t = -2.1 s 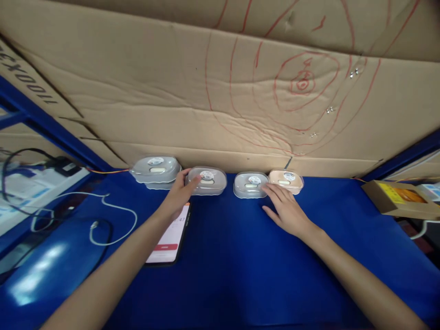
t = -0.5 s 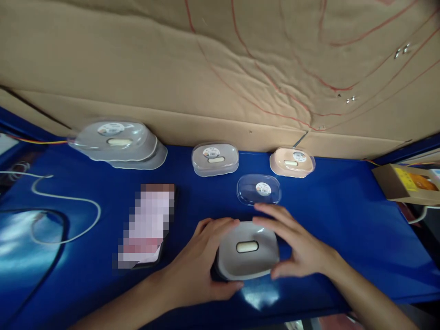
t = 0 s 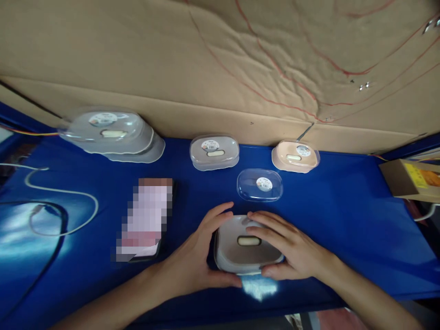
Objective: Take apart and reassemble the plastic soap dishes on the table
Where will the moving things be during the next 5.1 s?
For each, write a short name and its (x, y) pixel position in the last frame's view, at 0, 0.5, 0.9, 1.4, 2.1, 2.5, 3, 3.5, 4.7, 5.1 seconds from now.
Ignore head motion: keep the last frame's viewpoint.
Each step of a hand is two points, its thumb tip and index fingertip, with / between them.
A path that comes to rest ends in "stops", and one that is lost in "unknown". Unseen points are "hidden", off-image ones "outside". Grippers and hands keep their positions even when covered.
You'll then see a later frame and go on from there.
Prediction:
clear soap dish lid with sticker: (260, 184) (260, 184) (260, 184) (260, 184) (260, 184) (260, 184) (260, 184) (260, 184) (236, 224) (236, 227)
gray slotted soap dish tray: (248, 243) (270, 216) (255, 218) (252, 217) (252, 217) (259, 212) (244, 225) (236, 223) (234, 223) (238, 226)
cream soap dish base: (248, 242) (245, 261) (250, 276) (249, 273) (249, 273) (249, 261) (239, 227) (237, 223) (234, 223) (237, 226)
left hand: (238, 290)/(233, 216) (232, 290)/(249, 252) (238, 306)/(244, 269) (236, 314)/(250, 255) (226, 261)/(228, 240) (231, 287)/(240, 235) (230, 258)/(228, 202) (222, 220)/(221, 199) (219, 213)/(228, 208) (220, 222)/(230, 212)
right hand: (262, 278)/(248, 233) (276, 242)/(270, 209) (260, 246)/(254, 215) (283, 207)/(273, 187) (259, 269)/(253, 249) (271, 236)/(266, 227) (260, 253)/(255, 244) (260, 257)/(251, 231) (254, 255)/(250, 219) (253, 258)/(248, 224)

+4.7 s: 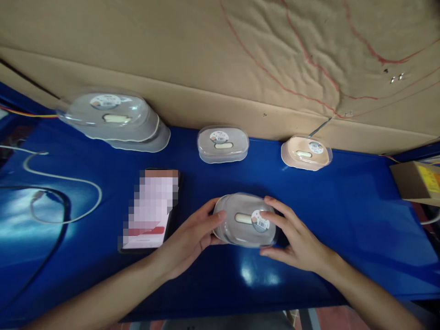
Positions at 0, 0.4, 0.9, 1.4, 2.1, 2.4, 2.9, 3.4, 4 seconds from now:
clear soap dish lid with sticker: (247, 220) (249, 224) (253, 224) (252, 219) (248, 220) (247, 218) (249, 218) (256, 201) (265, 155)
gray slotted soap dish tray: (244, 219) (248, 223) (249, 221) (249, 219) (247, 218) (246, 218) (247, 220) (256, 206) (264, 160)
cream soap dish base: (243, 219) (246, 222) (247, 221) (247, 218) (245, 217) (245, 217) (246, 220) (256, 206) (264, 160)
left hand: (229, 208)/(237, 203) (231, 217)/(239, 207) (223, 206)/(237, 207) (228, 209)/(235, 205) (228, 211)/(231, 204) (230, 211)/(232, 204) (229, 205)/(234, 204) (222, 202)/(228, 195) (223, 209)/(231, 205)
right hand: (262, 251)/(260, 215) (261, 255)/(258, 221) (271, 264)/(267, 216) (269, 256)/(267, 216) (265, 250)/(264, 218) (266, 246)/(263, 216) (260, 252)/(254, 232) (271, 227)/(266, 212) (280, 181)/(267, 164)

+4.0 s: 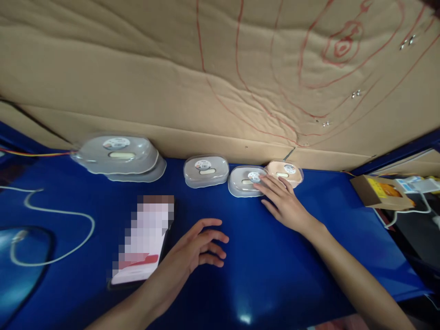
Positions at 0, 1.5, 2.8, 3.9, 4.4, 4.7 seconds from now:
clear soap dish lid with sticker: (285, 171) (256, 250) (264, 211) (264, 211) (274, 196) (270, 198)
peach slotted soap dish tray: (284, 174) (250, 250) (240, 248) (253, 215) stops
cream soap dish base: (283, 175) (251, 251) (242, 251) (230, 261) stops
left hand: (216, 228)/(223, 225) (229, 237)/(239, 235) (218, 226)/(238, 236) (226, 259)/(228, 229) (225, 274)/(236, 239) (222, 246)/(226, 234)
right hand: (264, 200)/(251, 185) (256, 284)/(253, 238) (251, 287)/(239, 238) (258, 243)/(250, 217) (283, 210)/(272, 194) (277, 215)/(270, 196)

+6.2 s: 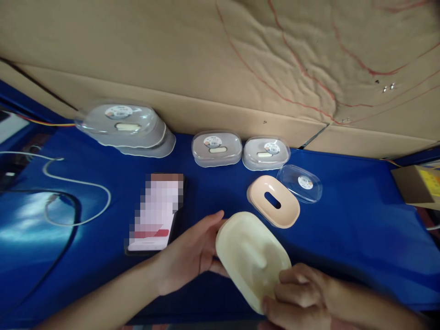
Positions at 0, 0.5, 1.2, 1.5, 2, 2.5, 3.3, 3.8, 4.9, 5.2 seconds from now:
clear soap dish lid with sticker: (300, 183) (300, 183) (300, 183) (300, 183) (300, 183) (300, 183) (275, 216) (252, 235) (248, 238) (249, 242)
peach slotted soap dish tray: (273, 201) (272, 199) (248, 224) (243, 225) (237, 215) (236, 217) (242, 221) (245, 231) (243, 233) (244, 238)
cream soap dish base: (253, 260) (234, 224) (239, 226) (241, 227) (238, 216) (237, 218) (242, 222) (247, 231) (245, 234) (246, 237)
left hand: (227, 213)/(247, 231) (219, 207)/(235, 208) (222, 209)/(246, 213) (227, 216)/(243, 216) (218, 207)/(236, 204) (217, 206)/(234, 205) (220, 210)/(241, 210) (232, 234)/(251, 213) (240, 258)/(254, 208) (228, 248)/(250, 213)
right hand: (268, 317)/(266, 322) (270, 221)/(268, 203) (256, 255)/(247, 242) (258, 269)/(248, 237) (268, 246)/(259, 230) (264, 243)/(252, 236) (270, 240)/(275, 201) (254, 269)/(259, 224) (251, 265)/(251, 234) (260, 259)/(251, 268)

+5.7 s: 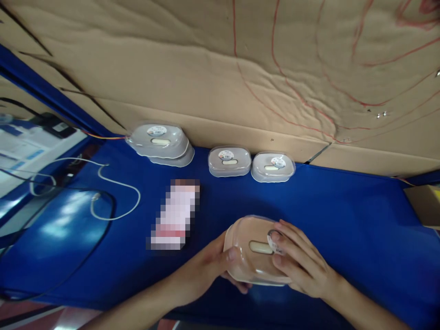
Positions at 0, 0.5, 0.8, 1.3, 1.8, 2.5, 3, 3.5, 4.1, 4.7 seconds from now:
clear soap dish lid with sticker: (260, 247) (268, 243) (272, 237) (261, 226) (262, 230) (261, 233) (261, 234) (257, 232) (259, 232) (299, 200)
peach slotted soap dish tray: (258, 249) (265, 248) (269, 241) (259, 227) (258, 229) (258, 231) (259, 232) (257, 231) (257, 234) (296, 206)
cream soap dish base: (258, 248) (265, 248) (269, 241) (258, 226) (258, 228) (258, 231) (259, 231) (257, 230) (257, 234) (296, 207)
left hand: (241, 245)/(259, 233) (191, 219)/(187, 197) (204, 237)/(211, 207) (239, 207)/(245, 203) (236, 212)/(245, 204) (239, 216)/(248, 207) (240, 220)/(249, 209) (247, 233)/(251, 209) (243, 217)/(248, 212) (239, 217)/(248, 216)
right hand: (277, 258)/(268, 261) (286, 259)/(280, 246) (289, 253)/(282, 245) (268, 254)/(261, 241) (276, 264)/(266, 250) (269, 269)/(267, 231) (267, 272)/(267, 232) (265, 270)/(264, 232) (265, 273)/(262, 246) (305, 222)/(302, 203)

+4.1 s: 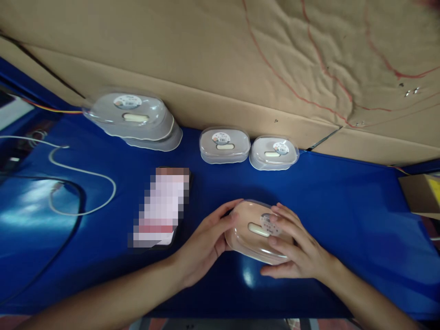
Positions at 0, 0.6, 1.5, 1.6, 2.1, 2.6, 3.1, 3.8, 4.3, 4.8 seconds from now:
clear soap dish lid with sticker: (261, 228) (304, 191) (319, 167) stops
peach slotted soap dish tray: (259, 231) (300, 198) (316, 170) (319, 171) stops
cream soap dish base: (258, 230) (300, 199) (316, 172) stops
clear soap dish lid with sticker: (225, 143) (225, 143) (225, 143) (225, 143) (228, 177) (275, 207) (237, 182) (238, 178) stops
gray slotted soap dish tray: (225, 148) (225, 148) (225, 148) (225, 148) (229, 182) (255, 221) (271, 273) (275, 241) (272, 218) (236, 209)
cream soap dish base: (225, 148) (225, 148) (225, 148) (225, 148) (229, 184) (254, 219) (270, 271) (263, 263) (267, 285) (259, 267)
left hand: (242, 212)/(246, 204) (237, 210)/(246, 207) (244, 228)/(249, 230) (244, 228)/(248, 228) (223, 213)/(227, 226) (250, 257)/(249, 203) (250, 300)/(265, 262) (258, 293)/(252, 213) (255, 315)/(275, 279) (248, 294)/(266, 267)
right hand: (264, 266)/(263, 242) (307, 213)/(306, 194) (316, 188)/(313, 173) (291, 190)/(284, 174) (235, 201)/(225, 183) (275, 235)/(272, 198) (237, 205)/(228, 181) (286, 273)/(266, 224) (273, 244)/(269, 216) (245, 227)/(232, 200)

